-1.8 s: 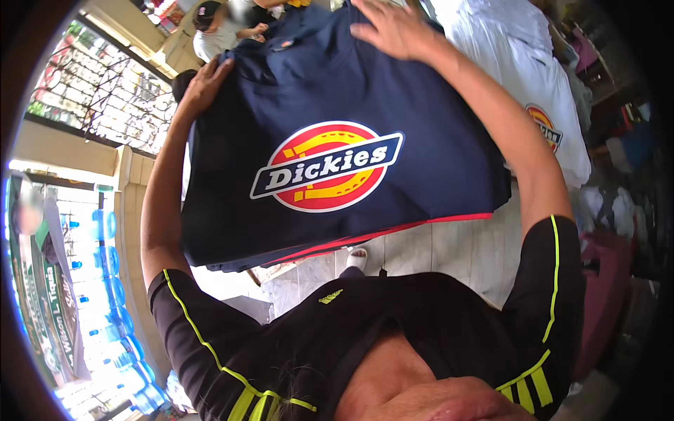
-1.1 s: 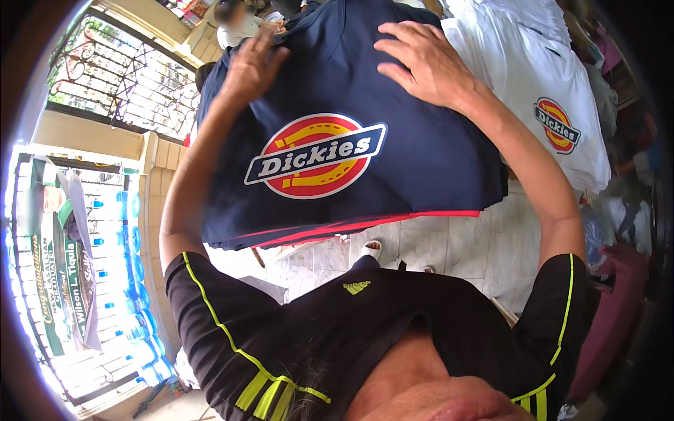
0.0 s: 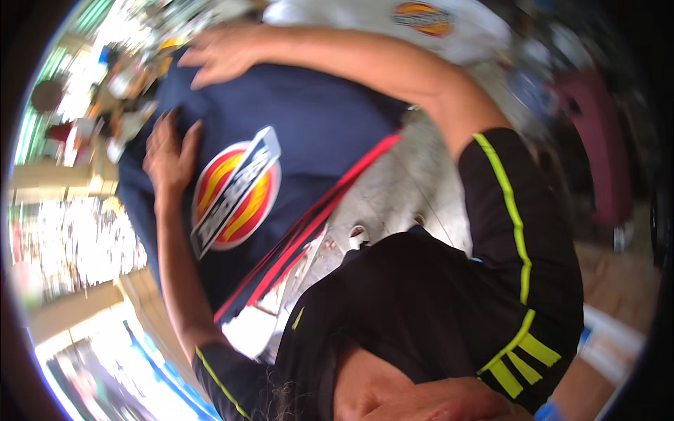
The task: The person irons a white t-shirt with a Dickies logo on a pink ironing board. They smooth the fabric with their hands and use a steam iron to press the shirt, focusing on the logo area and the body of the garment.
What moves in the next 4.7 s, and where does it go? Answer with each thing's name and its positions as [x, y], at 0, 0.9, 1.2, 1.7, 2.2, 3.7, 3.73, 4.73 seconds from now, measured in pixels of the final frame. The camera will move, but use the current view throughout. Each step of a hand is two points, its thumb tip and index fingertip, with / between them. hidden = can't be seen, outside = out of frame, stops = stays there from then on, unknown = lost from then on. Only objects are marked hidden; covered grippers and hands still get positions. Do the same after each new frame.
left hand: [198, 129]/[176, 112] [502, 54]/[491, 43] [545, 88]/[546, 86] [575, 89]/[576, 89] [577, 97]/[577, 98] [575, 44]/[575, 46] [576, 44]/[576, 46] [567, 38]/[574, 43]
right hand: [197, 87]/[187, 63] [521, 198]/[518, 195] [551, 158]/[549, 155] [587, 167]/[585, 168] [597, 111]/[596, 109] [588, 62]/[592, 66] [589, 62]/[593, 67] [576, 47]/[576, 52]

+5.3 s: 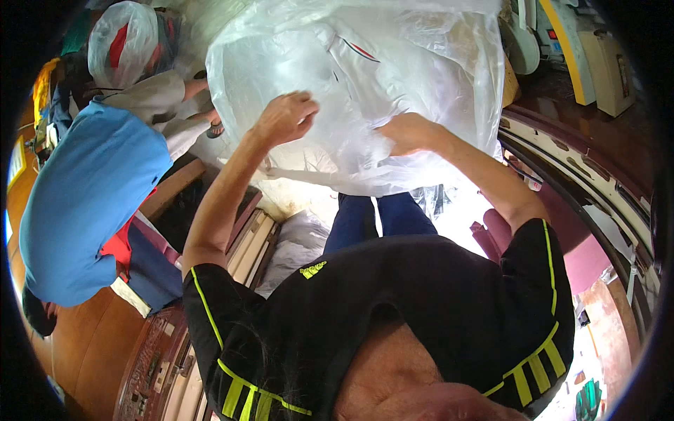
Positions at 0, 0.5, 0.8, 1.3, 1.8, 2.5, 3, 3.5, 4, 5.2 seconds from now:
large translucent plastic bag: [353, 95] [339, 120] [359, 116] [373, 128] [379, 126] [345, 104] [347, 81] stops
bundle of white Dickies t-shirts: [363, 79] [363, 79] [363, 79] [363, 79] [373, 89] [361, 73] [361, 73] [361, 73] [372, 75] [378, 80]
left hand: [310, 116]/[314, 112] [300, 135]/[290, 130] [353, 130]/[346, 112] [378, 192]/[372, 175] [388, 174]/[380, 163] outside [372, 19]/[362, 21] [351, 53]/[346, 50] [363, 57]/[376, 49] [362, 60]/[377, 56]
right hand: [390, 154]/[377, 133] [369, 154]/[365, 136] [334, 28]/[342, 17] [419, 109]/[412, 95] [459, 108]/[454, 96] [403, 56]/[407, 31] [398, 74]/[400, 50] [397, 73]/[398, 61] [392, 75]/[389, 74] [395, 70]/[396, 66]

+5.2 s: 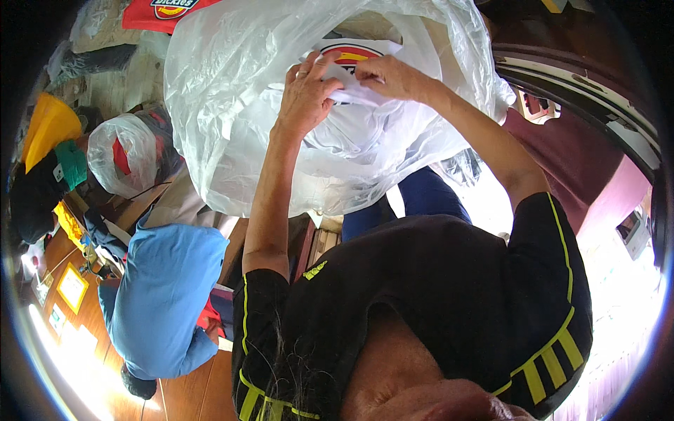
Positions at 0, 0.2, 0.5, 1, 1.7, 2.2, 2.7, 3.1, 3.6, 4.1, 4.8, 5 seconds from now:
left hand: [329, 92]/[338, 81] [329, 101]/[339, 91] [331, 97]/[343, 77] [331, 101]/[341, 83] [330, 118]/[342, 100] [334, 120]/[346, 99] [337, 115]/[347, 101] [337, 122]/[347, 107] [337, 120]/[347, 106] [338, 122]/[349, 107] [340, 111]/[346, 89] [329, 116]/[342, 81]
right hand: [363, 83]/[362, 78] [360, 67]/[359, 64] [368, 40]/[367, 38] [369, 71]/[367, 67] [374, 54]/[379, 49] [375, 78]/[372, 68] [372, 82]/[367, 77] [380, 64]/[385, 62] [368, 67]/[368, 62] [382, 66]/[380, 53] [358, 106]/[353, 84] [359, 113]/[356, 94]

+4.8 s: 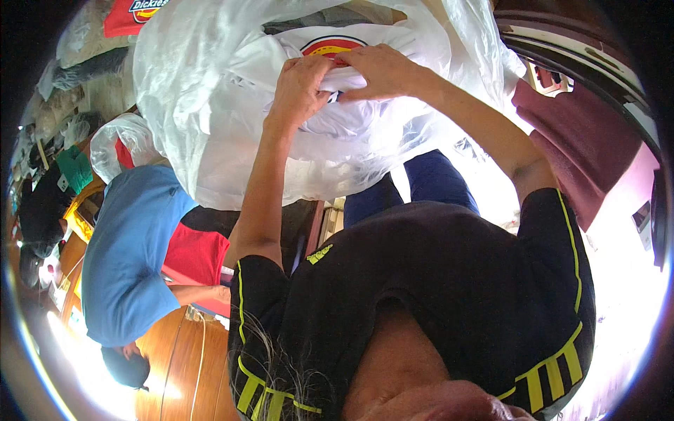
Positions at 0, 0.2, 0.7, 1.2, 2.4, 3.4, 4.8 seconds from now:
bundle of white Dickies t-shirts: [345, 93] [327, 105] [310, 200] [293, 180] [534, 339] [576, 325] [527, 165]
left hand: [329, 91]/[333, 68] [318, 98]/[328, 60] [306, 128]/[316, 108] [245, 269]/[237, 241] [532, 294]/[544, 289] [515, 225]/[524, 216] [468, 136]/[461, 132]
right hand: [347, 85]/[340, 62] [349, 92]/[344, 72] [360, 69]/[366, 60] [374, 71]/[367, 56] [529, 247]/[542, 236] [544, 257]/[548, 252] [509, 147]/[514, 138]

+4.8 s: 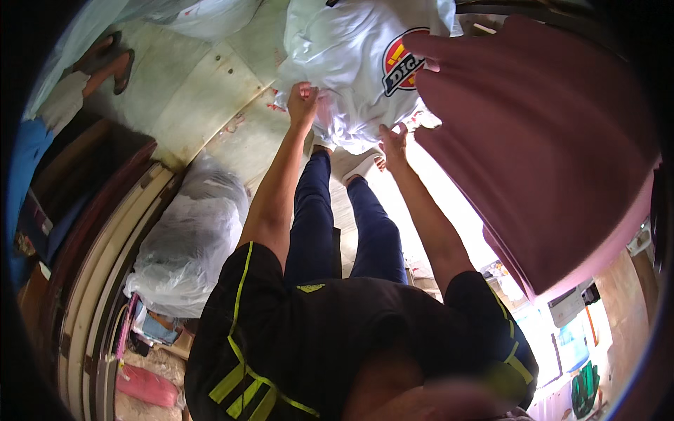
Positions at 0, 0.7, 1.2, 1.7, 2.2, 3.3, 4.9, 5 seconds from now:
bundle of white Dickies t-shirts: [363, 68] [412, 169] stops
white Dickies t-shirt: hidden [364, 69] [364, 57] [374, 354] outside [595, 224] [589, 255] [590, 255]
left hand: [318, 87]/[311, 83] [357, 125]/[351, 118] [349, 91]/[341, 85] [393, 388]/[430, 391] unknown
right hand: [380, 125]/[396, 123] [382, 127]/[385, 130] [396, 160]/[394, 158] [370, 215]/[409, 189] [455, 327]/[461, 317] [572, 249]/[580, 246] [567, 258]/[585, 257] [566, 257]/[585, 257]

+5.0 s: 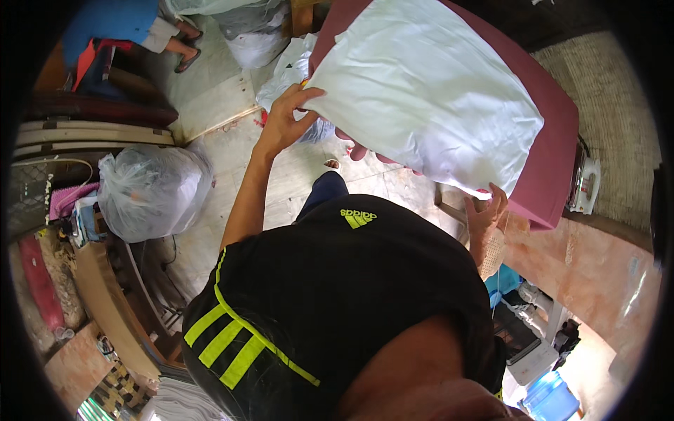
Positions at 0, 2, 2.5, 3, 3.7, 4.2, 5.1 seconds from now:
white Dickies t-shirt: [423, 95] [452, 18] [131, 232] [332, 278] [183, 126] [477, 125] [479, 106]

